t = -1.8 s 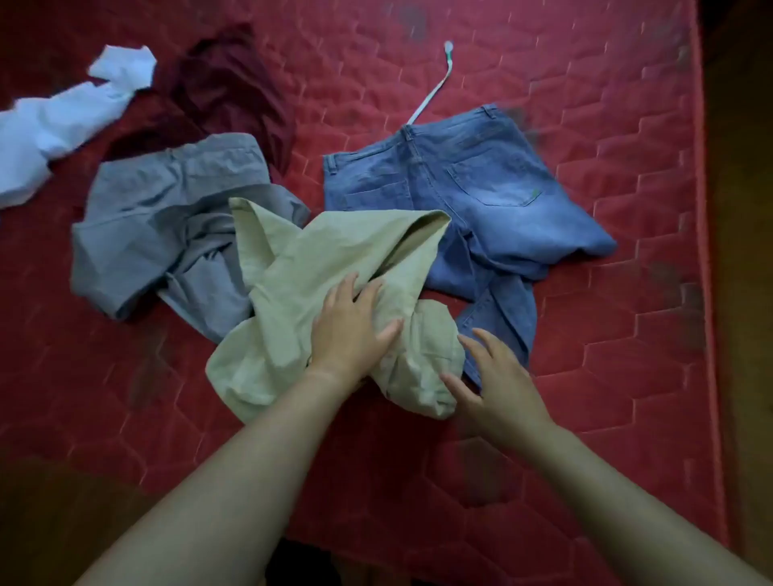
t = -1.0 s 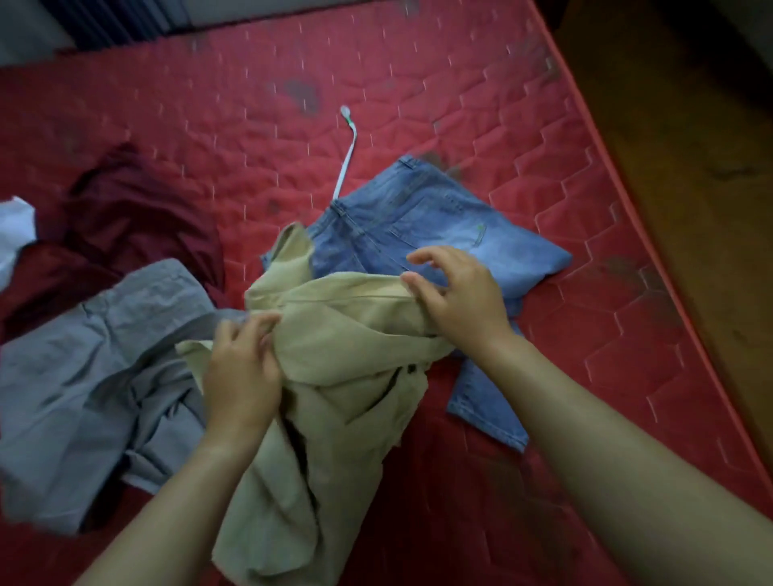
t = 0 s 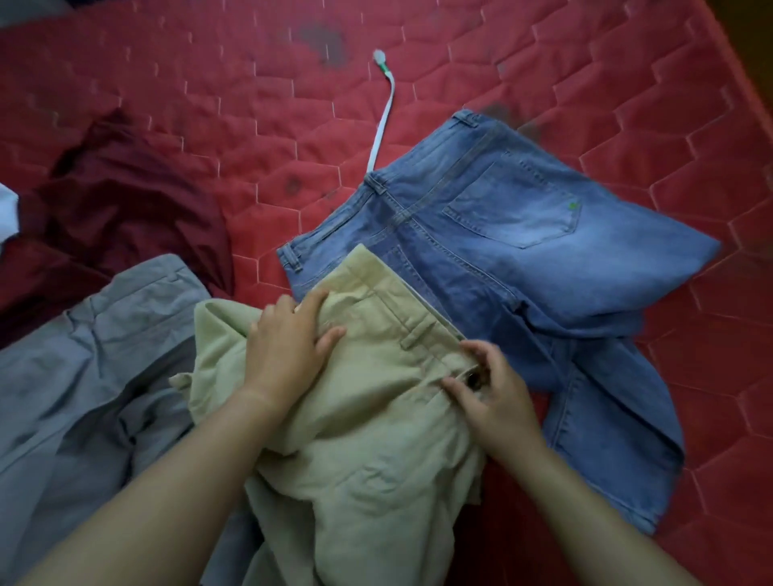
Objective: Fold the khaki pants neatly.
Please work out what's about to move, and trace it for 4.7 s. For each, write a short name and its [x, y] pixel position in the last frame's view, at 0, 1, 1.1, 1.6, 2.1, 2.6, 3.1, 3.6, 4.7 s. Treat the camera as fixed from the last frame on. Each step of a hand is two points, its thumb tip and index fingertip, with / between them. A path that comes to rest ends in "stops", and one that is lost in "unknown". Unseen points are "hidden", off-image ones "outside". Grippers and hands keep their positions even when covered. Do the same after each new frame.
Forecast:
khaki pants: [362, 411] [376, 423] [374, 446] [403, 458] [396, 446] [389, 430] [367, 450] hidden hidden
left hand: [342, 324]/[320, 288] [311, 340]/[297, 319] [302, 366]/[286, 344] [322, 373]/[312, 348] [307, 326]/[304, 330] [276, 344]/[227, 309] [164, 318]/[144, 319] unknown
right hand: [438, 380]/[455, 346] [457, 347]/[464, 313] [477, 367]/[472, 334] [449, 342]/[445, 313] [473, 304]/[474, 310] [491, 334]/[527, 290] [560, 290]/[561, 267] unknown

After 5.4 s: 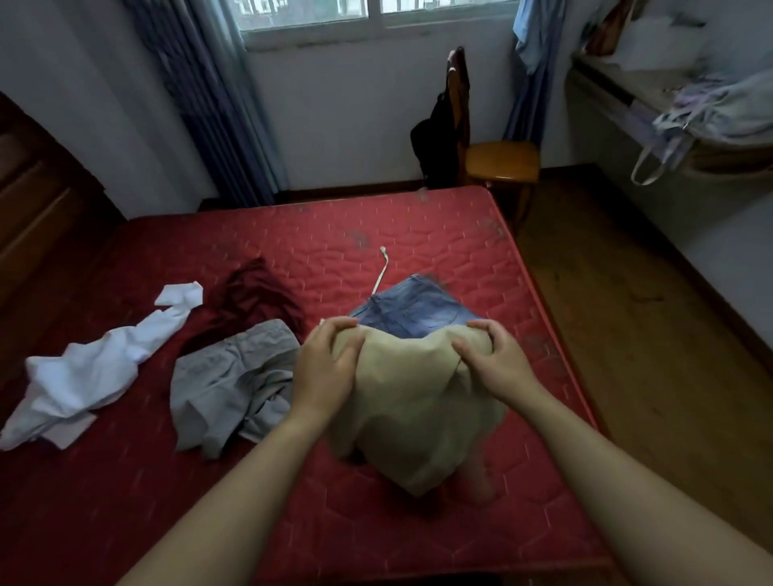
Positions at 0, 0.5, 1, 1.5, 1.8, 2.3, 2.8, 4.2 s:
khaki pants: [413, 399] [382, 356] [431, 343] [433, 377] [432, 384] [438, 383] [436, 383] [418, 372]
left hand: [358, 335]/[358, 322] [256, 60]/[252, 33] [385, 234]/[370, 215] [400, 378]/[395, 373] [406, 393]/[393, 378] [411, 394]/[395, 374] [405, 388]/[406, 371] [380, 307]/[372, 297]
right hand: [451, 343]/[463, 326] [513, 77]/[533, 49] [453, 229]/[469, 217] [455, 371]/[462, 361] [454, 385]/[467, 373] [469, 370]/[482, 361] [468, 387]/[481, 369] [440, 304]/[454, 294]

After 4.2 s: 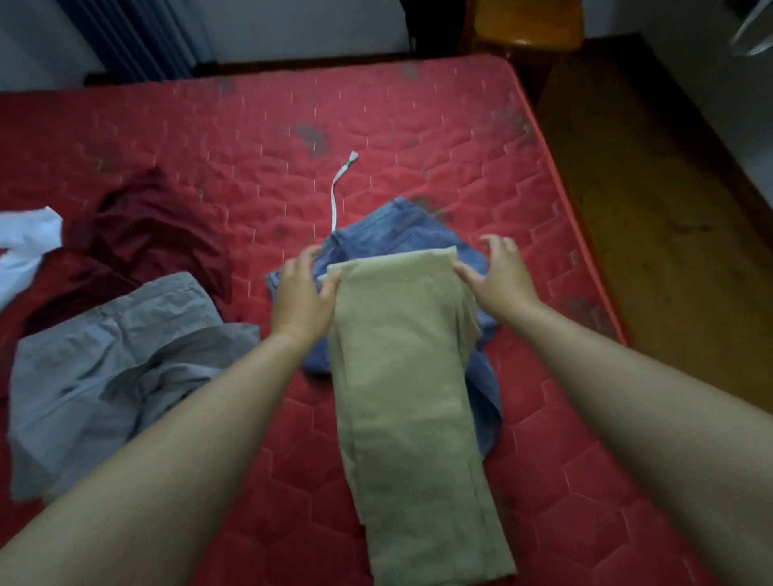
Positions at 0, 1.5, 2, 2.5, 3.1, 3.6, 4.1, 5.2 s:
khaki pants: [411, 405] [400, 371] [400, 344] [402, 361] [400, 373] [400, 377] [404, 361] [409, 428]
left hand: [336, 273]/[320, 251] [356, 309]/[342, 296] [384, 301]/[381, 279] [375, 343]/[367, 316] [365, 419]/[340, 391] [379, 341]/[368, 313] [374, 340]/[366, 316] [355, 474]/[330, 425]
right hand: [454, 265]/[480, 242] [425, 305]/[443, 291] [403, 288]/[407, 265] [411, 337]/[413, 311] [434, 425]/[447, 392] [407, 305]/[411, 282] [393, 273]/[407, 245] [438, 510]/[435, 469]

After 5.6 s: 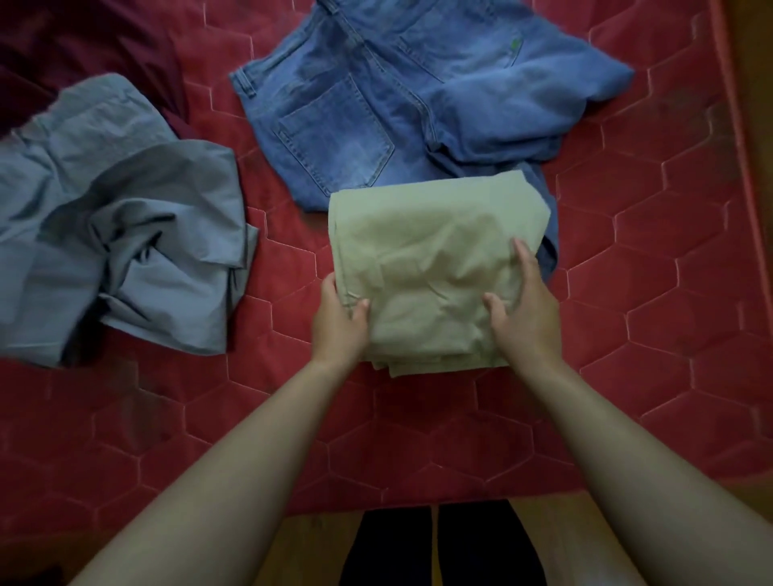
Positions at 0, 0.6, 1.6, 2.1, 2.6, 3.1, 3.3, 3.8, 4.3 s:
khaki pants: [432, 275] [441, 299] [432, 286] [429, 290] [448, 307] [646, 309] [624, 317] stops
left hand: [363, 299]/[340, 272] [421, 269]/[415, 231] [362, 245]/[323, 218] [391, 262]/[339, 227] [414, 268]/[366, 228] [655, 294]/[602, 247] [627, 311]/[583, 272] [638, 290]/[621, 253] [629, 268]/[596, 229]
right hand: [486, 293]/[518, 234] [430, 268]/[435, 230] [478, 242]/[522, 198] [466, 282]/[523, 243] [511, 291]/[557, 254] [761, 301]/outside [728, 317]/outside [657, 299]/[677, 256] [660, 269]/[674, 235]

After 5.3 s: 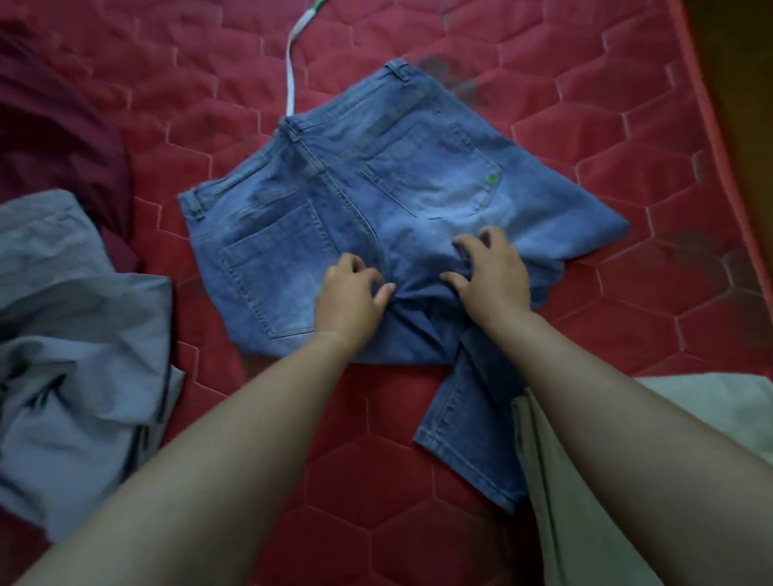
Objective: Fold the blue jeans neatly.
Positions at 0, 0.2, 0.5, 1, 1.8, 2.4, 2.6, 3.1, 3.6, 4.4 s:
blue jeans: [399, 230] [365, 238] [321, 271] [323, 299] [335, 301] [342, 297] [321, 289] hidden hidden hidden
left hand: [392, 283]/[378, 287] [350, 285]/[344, 297] [286, 316]/[276, 321] [267, 358]/[269, 327] [209, 202]/[160, 171] [168, 208]/[134, 168] [103, 183]/[56, 126] unknown
right hand: [443, 270]/[459, 240] [419, 275]/[427, 268] [348, 300]/[362, 280] [336, 345]/[355, 307] [315, 196]/[331, 150] [415, 174]/[445, 150] [400, 144]/[417, 135] unknown

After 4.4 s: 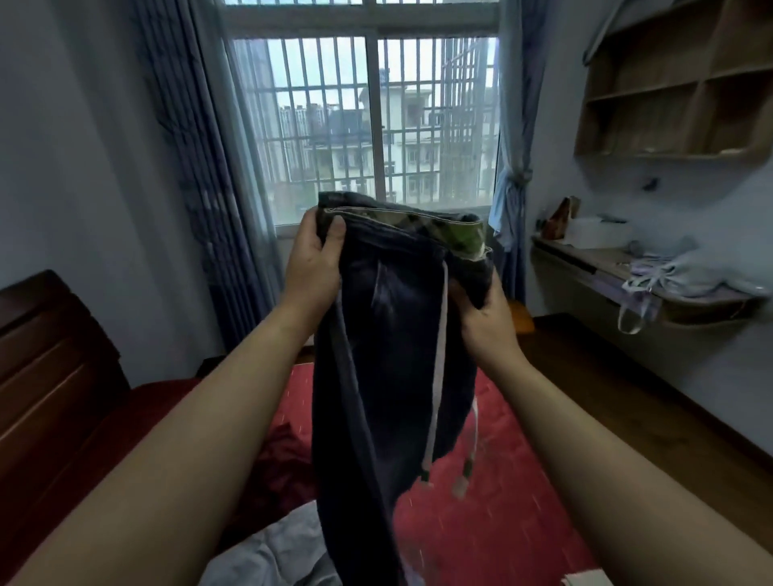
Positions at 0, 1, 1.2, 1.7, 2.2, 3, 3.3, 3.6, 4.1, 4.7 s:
blue jeans: [386, 356] [464, 585] [464, 585] outside [480, 540] [506, 524] [469, 549] [461, 573] stops
left hand: [342, 213]/[347, 205] [437, 507]/[424, 496] [433, 582]/[424, 575] outside/[427, 585] [449, 515]/[454, 506] [454, 465]/[452, 459] [431, 458]/[415, 444] outside/[419, 576] outside outside
right hand: [447, 278]/[462, 252] [494, 481]/[501, 471] [497, 583]/[501, 573] outside [507, 535]/[507, 515] [542, 463]/[542, 461] [495, 457]/[505, 445] [494, 575]/[499, 561] outside outside

